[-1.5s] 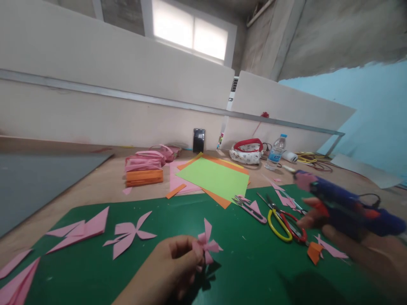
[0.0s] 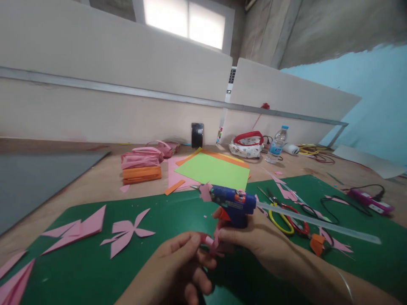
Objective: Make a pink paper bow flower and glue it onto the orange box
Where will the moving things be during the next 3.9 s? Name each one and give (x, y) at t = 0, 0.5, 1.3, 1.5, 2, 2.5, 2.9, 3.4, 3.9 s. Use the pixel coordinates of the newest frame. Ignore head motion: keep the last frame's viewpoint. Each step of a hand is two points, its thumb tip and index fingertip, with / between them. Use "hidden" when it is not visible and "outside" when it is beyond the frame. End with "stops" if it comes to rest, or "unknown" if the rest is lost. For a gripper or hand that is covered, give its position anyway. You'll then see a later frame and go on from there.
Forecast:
pink paper bow: (213, 243) (208, 247) (186, 228) (186, 229) (188, 230) (187, 230) (189, 233) (190, 233) (208, 232)
blue hot glue gun: (231, 202) (239, 203) (235, 228) (233, 229) (232, 230) (233, 232) (233, 231) (271, 218) hidden
left hand: (208, 233)/(211, 248) (207, 246)/(204, 245) (185, 224)/(182, 217) (185, 224)/(183, 214) (186, 224)/(184, 213) (186, 224)/(185, 213) (188, 226)/(188, 217) (188, 226)/(185, 216) (206, 229)/(199, 204)
right hand: (215, 235)/(215, 222) (223, 222)/(221, 216) (224, 243)/(235, 242) (222, 246)/(236, 243) (221, 244)/(238, 244) (223, 245)/(241, 245) (223, 244)/(240, 244) (263, 226)/(267, 226) (275, 199)/(266, 197)

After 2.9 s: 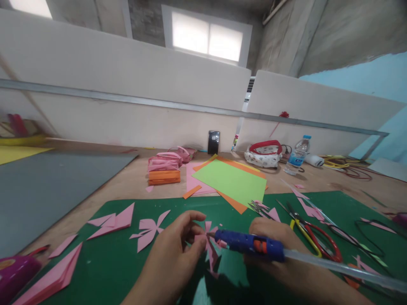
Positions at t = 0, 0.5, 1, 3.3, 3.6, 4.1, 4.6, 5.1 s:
pink paper bow: (209, 239) (209, 239) (228, 238) (227, 201) (234, 195) (240, 184) (241, 187) (243, 191)
blue hot glue gun: (251, 244) (292, 235) hidden (381, 227) stops
orange paper box: (164, 177) (164, 177) (164, 177) hidden (237, 178) (237, 178) (238, 179) (240, 182)
left hand: (208, 232)/(207, 222) (208, 231)/(205, 221) (227, 237)/(219, 211) unknown
right hand: (242, 256)/(260, 258) (285, 243)/(290, 243) (299, 215)/(288, 211) (240, 202)/(234, 208) (247, 195)/(245, 199) (249, 188)/(253, 184) (249, 187)/(256, 185) (254, 189)/(256, 186)

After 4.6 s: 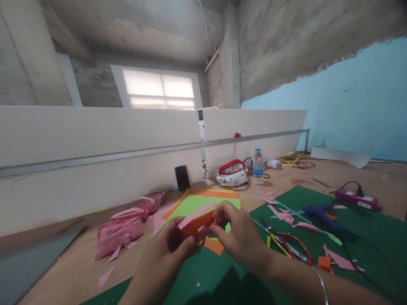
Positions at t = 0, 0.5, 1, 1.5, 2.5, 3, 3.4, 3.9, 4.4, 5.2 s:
pink paper bow: (202, 231) (206, 235) (207, 234) (202, 236) (193, 242) (192, 240) (176, 254) (111, 251) (116, 257) (116, 257)
orange paper box: (198, 224) (202, 225) (205, 225) (203, 225) (193, 233) (193, 239) (177, 249) (111, 243) (119, 252) (119, 252)
stack of green and orange paper sheets: (207, 202) (207, 202) (207, 202) (207, 202) (207, 202) (207, 202) (207, 202) (207, 202) (207, 202) (207, 214)
left hand: (202, 232)/(196, 220) (202, 238)/(201, 225) (205, 237)/(204, 223) (204, 235)/(196, 222) (194, 236)/(182, 225) (186, 219)/(184, 221) (177, 230)/(174, 242) (115, 226)/(116, 224) (116, 237)/(115, 234) (106, 242)/(100, 241)
right hand: (211, 227)/(216, 223) (217, 226)/(217, 223) (219, 225)/(217, 194) (214, 228)/(210, 197) (210, 244)/(200, 217) (208, 244)/(204, 219) (209, 255)/(201, 224) (210, 279)/(193, 266) (208, 281)/(194, 271) (215, 249)/(213, 245)

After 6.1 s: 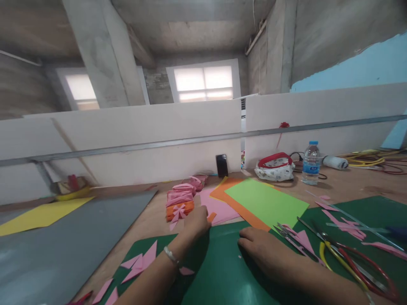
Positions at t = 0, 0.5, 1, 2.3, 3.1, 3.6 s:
orange paper strip: (211, 218) (162, 243) (149, 253) stops
pink paper sheet: (217, 208) (217, 208) (217, 208) (219, 205) (220, 207) (228, 209)
left hand: (213, 222)/(209, 216) (164, 234)/(163, 230) (214, 220)/(213, 211) (213, 228)/(212, 218) (213, 220)/(211, 213) (226, 208)/(223, 201)
right hand: (250, 250)/(243, 252) (254, 254)/(244, 254) (252, 253)/(243, 251) (249, 242)/(249, 235) (251, 236)/(253, 226) (252, 238)/(252, 226)

